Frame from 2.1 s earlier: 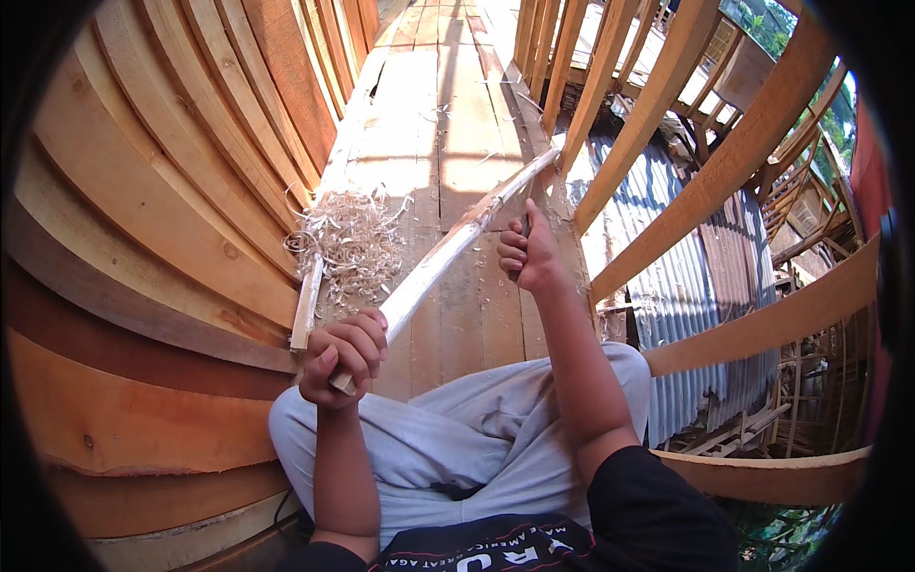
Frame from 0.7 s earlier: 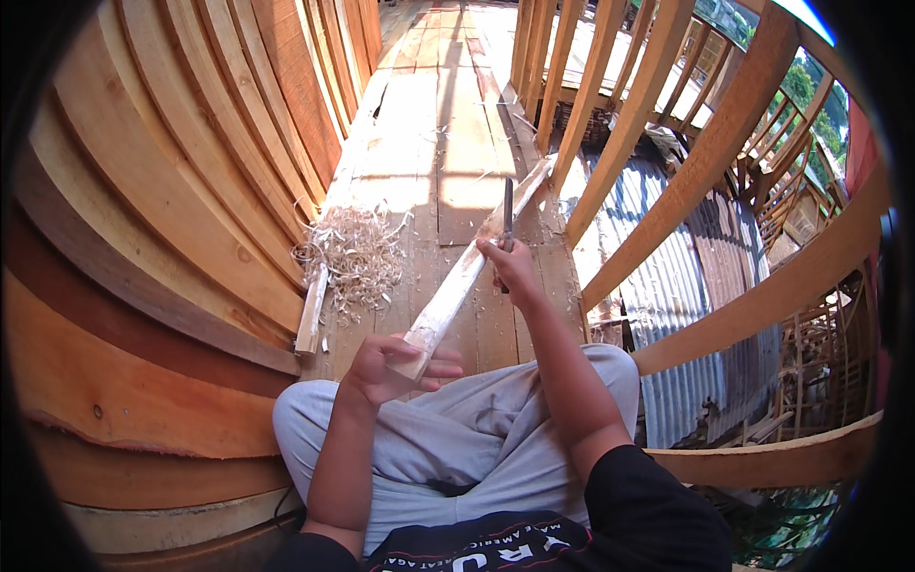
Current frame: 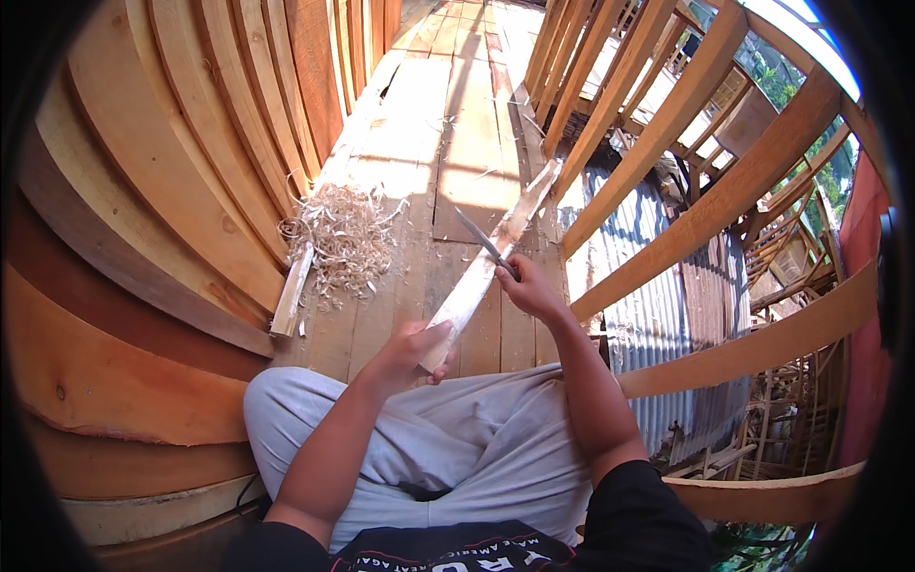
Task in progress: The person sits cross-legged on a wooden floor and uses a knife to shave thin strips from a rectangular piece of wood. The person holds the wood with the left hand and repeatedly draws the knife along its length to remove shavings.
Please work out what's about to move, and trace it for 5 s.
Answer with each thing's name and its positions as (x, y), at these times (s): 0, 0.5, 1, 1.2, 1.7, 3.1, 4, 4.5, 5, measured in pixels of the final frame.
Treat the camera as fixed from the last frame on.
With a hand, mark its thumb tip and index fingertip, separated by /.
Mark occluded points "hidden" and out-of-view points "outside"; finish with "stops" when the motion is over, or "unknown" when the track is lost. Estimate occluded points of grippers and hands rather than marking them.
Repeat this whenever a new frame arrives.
long pale wooden stick: (493, 257) (488, 244) (475, 238) (477, 243) (478, 243) (468, 247) (463, 243) (462, 241) (465, 235)
knife: (490, 249) (478, 243) (459, 253) (462, 254) (456, 256) (448, 275) (437, 291) (433, 288) (441, 275)
left hand: (445, 323)/(458, 331) (437, 305)/(456, 318) (417, 287)/(432, 301) (427, 299)/(439, 311) (422, 308)/(436, 316) (410, 297)/(424, 318) (405, 289)/(425, 308) (406, 291)/(420, 305) (402, 287)/(421, 299)
right hand: (494, 274)/(500, 273) (485, 263)/(489, 264) (473, 273)/(477, 288) (477, 273)/(483, 289) (476, 274)/(482, 288) (471, 292)/(477, 290) (459, 279)/(471, 298) (464, 270)/(474, 293) (467, 258)/(474, 279)

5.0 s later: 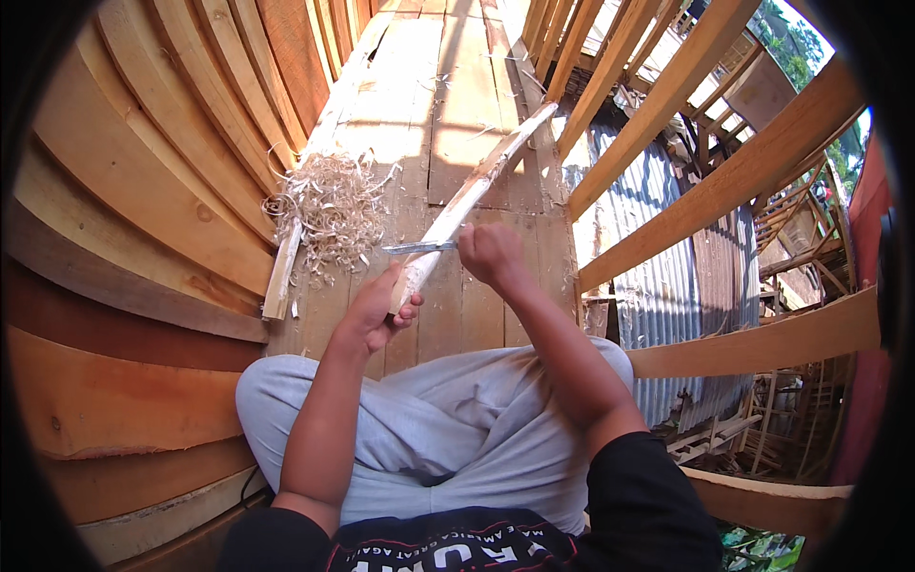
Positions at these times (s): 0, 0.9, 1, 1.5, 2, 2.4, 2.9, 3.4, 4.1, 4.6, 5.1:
knife: (439, 246) (491, 197) (491, 184) (434, 243) (481, 202) (445, 238) (451, 231) (483, 206) (439, 243) (441, 241) (494, 196)
left hand: (396, 262)/(417, 274) (424, 274)/(438, 287) (401, 264)/(420, 276) (394, 262)/(413, 277) (402, 265)/(422, 283) (397, 266)/(415, 285) (402, 262)/(421, 279) (415, 268)/(431, 286) (404, 268)/(420, 291) (401, 263)/(420, 286) (416, 266)/(431, 292)
right hand: (466, 227)/(476, 250) (519, 197)/(521, 222) (513, 196)/(510, 220) (466, 230)/(474, 255) (507, 204)/(511, 228) (475, 223)/(485, 246) (479, 232)/(488, 256) (501, 209)/(503, 235) (477, 218)/(488, 243) (477, 228)/(487, 251) (515, 203)/(519, 228)

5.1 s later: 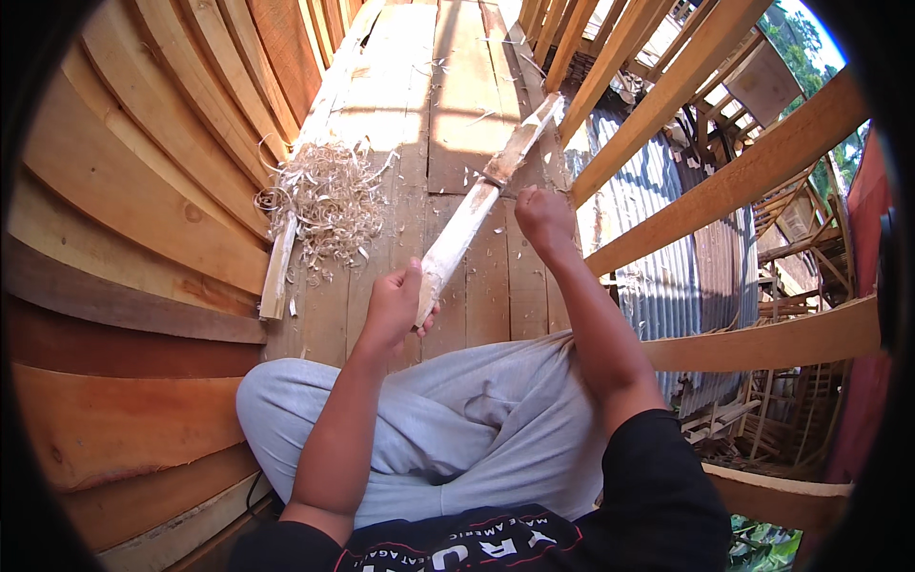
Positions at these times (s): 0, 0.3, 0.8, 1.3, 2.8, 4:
knife: (496, 184) (502, 181) (446, 229) (483, 203) (497, 189) (451, 227)
left hand: (418, 260)/(434, 286) (419, 259)/(437, 284) (407, 262)/(426, 285) (414, 260)/(431, 283) (410, 268)/(428, 278) (432, 333)/(433, 316)
right hand: (519, 191)/(522, 217) (534, 182)/(538, 207) (486, 207)/(494, 230) (509, 199)/(516, 222) (515, 192)/(517, 216) (479, 214)/(489, 242)

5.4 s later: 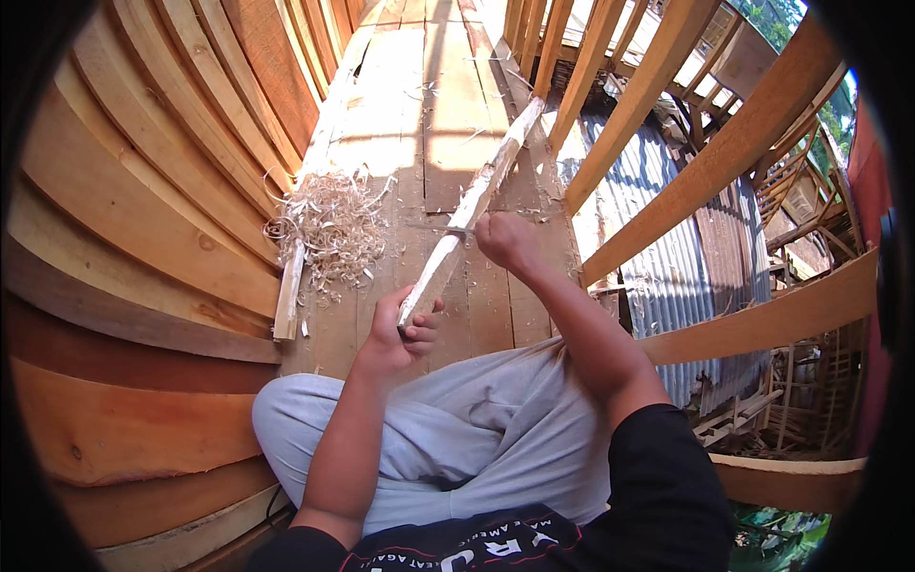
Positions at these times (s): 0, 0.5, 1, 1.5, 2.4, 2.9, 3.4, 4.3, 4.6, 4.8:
knife: (457, 230) (430, 257) (460, 224) (432, 254) (446, 244) (488, 206) (448, 236) (477, 209) (483, 213) (461, 229)
right hand: (484, 216)/(491, 235) (464, 233)/(476, 251) (485, 213)/(493, 235) (461, 239)/(477, 262) (471, 232)/(484, 250) (509, 201)/(521, 223) (475, 220)/(487, 242) (501, 197)/(510, 220) (500, 205)/(513, 226) (483, 218)/(494, 240)

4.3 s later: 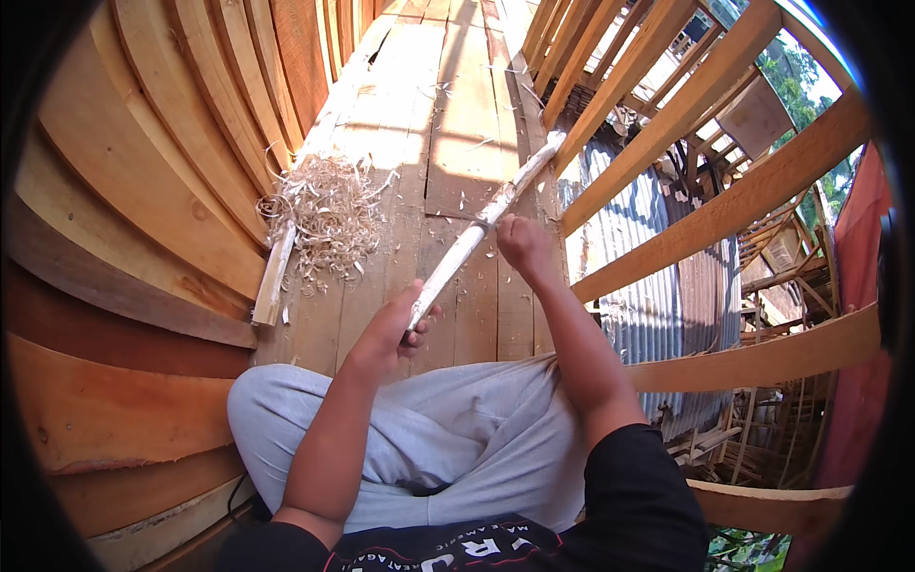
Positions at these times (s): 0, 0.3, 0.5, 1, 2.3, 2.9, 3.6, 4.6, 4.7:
knife: (478, 222) (482, 226) (458, 238) (483, 221) (455, 246) (478, 231) (489, 214) (558, 232) (542, 254)
left hand: (418, 281)/(435, 313) (420, 286)/(435, 318) (408, 285)/(423, 318) (419, 284)/(434, 316) (417, 300)/(404, 321) (423, 303)/(411, 318) (428, 293)/(420, 332) stops
right hand: (505, 213)/(508, 236) (502, 221)/(509, 242) (482, 231)/(488, 254) (507, 215)/(505, 241) (494, 223)/(498, 247) (502, 224)/(506, 248) (515, 211)/(521, 233) (529, 254)/(534, 247) (518, 258)/(521, 250)

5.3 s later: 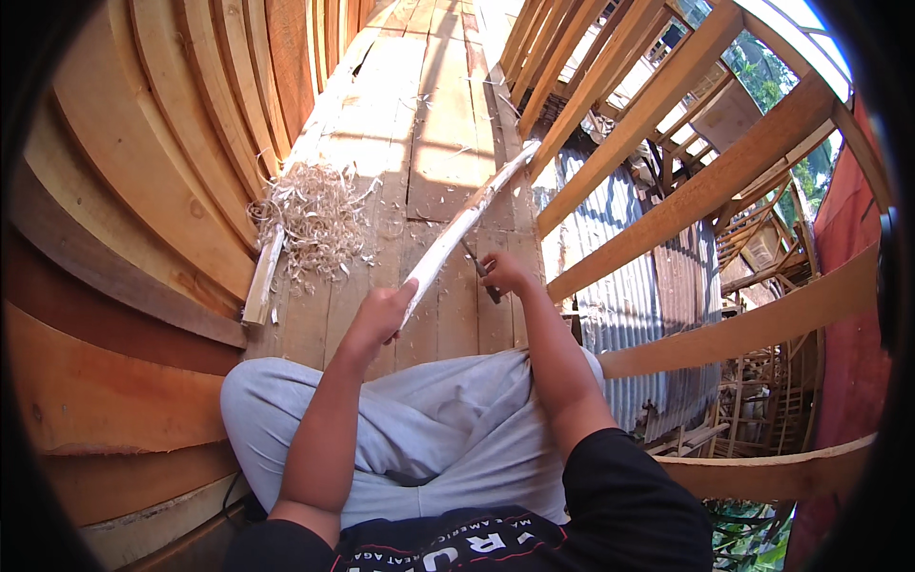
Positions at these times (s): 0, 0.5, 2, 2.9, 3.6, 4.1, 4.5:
knife: (478, 266) (449, 283) (471, 290) hidden (430, 263) (402, 269) (386, 299)
left hand: (418, 281)/(412, 315) (427, 279)/(417, 313) (432, 281)/(426, 315) (448, 293)/(443, 321) (446, 294)/(441, 322) (450, 292)/(445, 315) (451, 294)/(439, 313)
right hand: (490, 282)/(491, 268) (467, 300)/(468, 294) (450, 320)/(457, 303) (480, 243)/(474, 246) (431, 280)/(437, 269) (415, 290)/(421, 285) (396, 320)/(402, 302)

